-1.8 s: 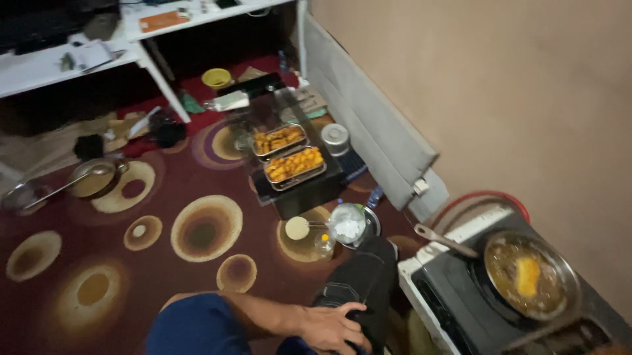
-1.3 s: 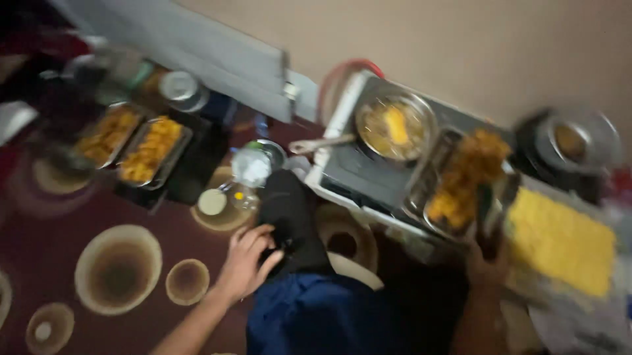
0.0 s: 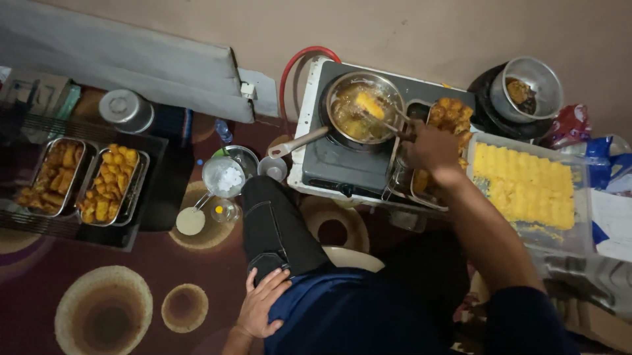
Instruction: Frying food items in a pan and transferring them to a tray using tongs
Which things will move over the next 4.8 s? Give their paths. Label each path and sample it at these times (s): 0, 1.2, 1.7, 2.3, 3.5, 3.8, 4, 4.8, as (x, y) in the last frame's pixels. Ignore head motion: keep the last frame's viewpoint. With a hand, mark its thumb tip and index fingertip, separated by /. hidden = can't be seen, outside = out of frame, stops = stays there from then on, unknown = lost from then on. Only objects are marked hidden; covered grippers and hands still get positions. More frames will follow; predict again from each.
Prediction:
metal tongs: (391, 121) (391, 117) (394, 122) (391, 123) (389, 114) (385, 116) (406, 112) (521, 150)
right hand: (403, 141)/(414, 134) (405, 141)/(415, 130) (402, 143)/(416, 133) (400, 138)/(407, 127) (396, 136)/(403, 130) (399, 137)/(405, 132) (413, 138)/(425, 134) (502, 179)/(499, 181)

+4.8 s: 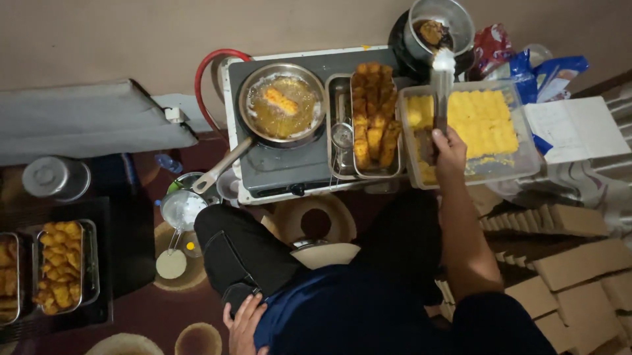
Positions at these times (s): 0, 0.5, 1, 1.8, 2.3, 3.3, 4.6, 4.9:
metal tongs: (441, 99) (434, 113) (426, 119) stops
left hand: (268, 348)/(266, 305) (270, 349)/(269, 307) (270, 349)/(268, 306) (269, 351)/(268, 307) (269, 351)/(268, 307) (269, 352)/(268, 307) (267, 333)/(268, 306) (267, 331)/(268, 306)
right hand: (433, 133)/(432, 135) (422, 148)/(424, 141) (418, 151)/(427, 137) stops

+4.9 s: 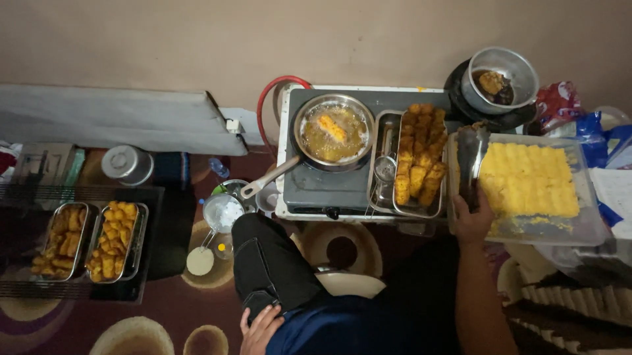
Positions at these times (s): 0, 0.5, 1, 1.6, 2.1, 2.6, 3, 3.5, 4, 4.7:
left hand: (279, 343)/(283, 318) (278, 332)/(284, 319) (275, 332)/(283, 318) (277, 347)/(284, 320) outside/(284, 319) stops

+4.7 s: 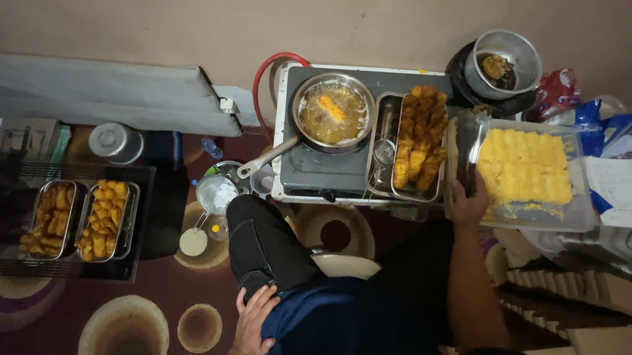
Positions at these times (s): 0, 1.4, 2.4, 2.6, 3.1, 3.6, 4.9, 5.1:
metal tongs: (468, 151) (354, 119) (359, 121) (359, 115) (360, 133) (359, 133) (360, 129) (364, 130)
right hand: (455, 180)/(472, 168) (367, 138)/(375, 121) (369, 140)/(381, 128) (374, 137)/(383, 125) (371, 149)/(375, 128) (370, 150)/(375, 127) (375, 150)/(384, 138) (379, 152)/(388, 140)

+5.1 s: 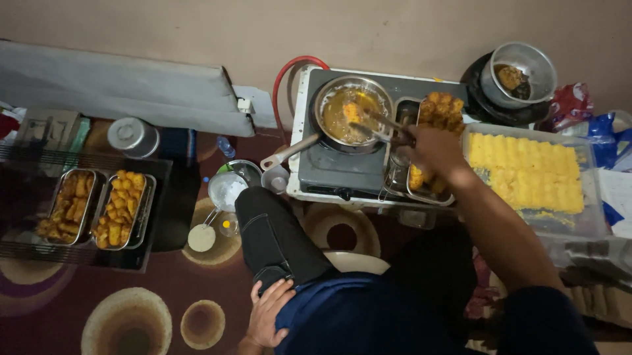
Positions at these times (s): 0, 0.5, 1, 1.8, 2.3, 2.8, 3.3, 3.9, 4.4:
metal tongs: (383, 128) (376, 130) (377, 121) (372, 141) (378, 120) (382, 119) (379, 113) (371, 123) (382, 124)
right hand: (397, 149)/(405, 139) (385, 141)/(395, 141) (392, 138)/(396, 122) (386, 151)/(389, 129) (398, 137)/(401, 133) (397, 137)/(405, 123) (390, 127)/(405, 121) (378, 142)/(391, 135) (396, 145)/(399, 137)

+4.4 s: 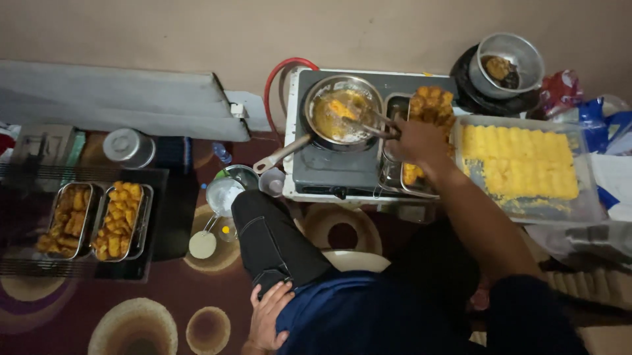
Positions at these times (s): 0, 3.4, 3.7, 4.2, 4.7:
metal tongs: (373, 122) (451, 145) (453, 143) (460, 145) (484, 157)
right hand: (388, 142)/(391, 134) (442, 171)/(460, 159) (448, 173)/(456, 162) (451, 175)/(469, 161) (461, 179)/(473, 177)

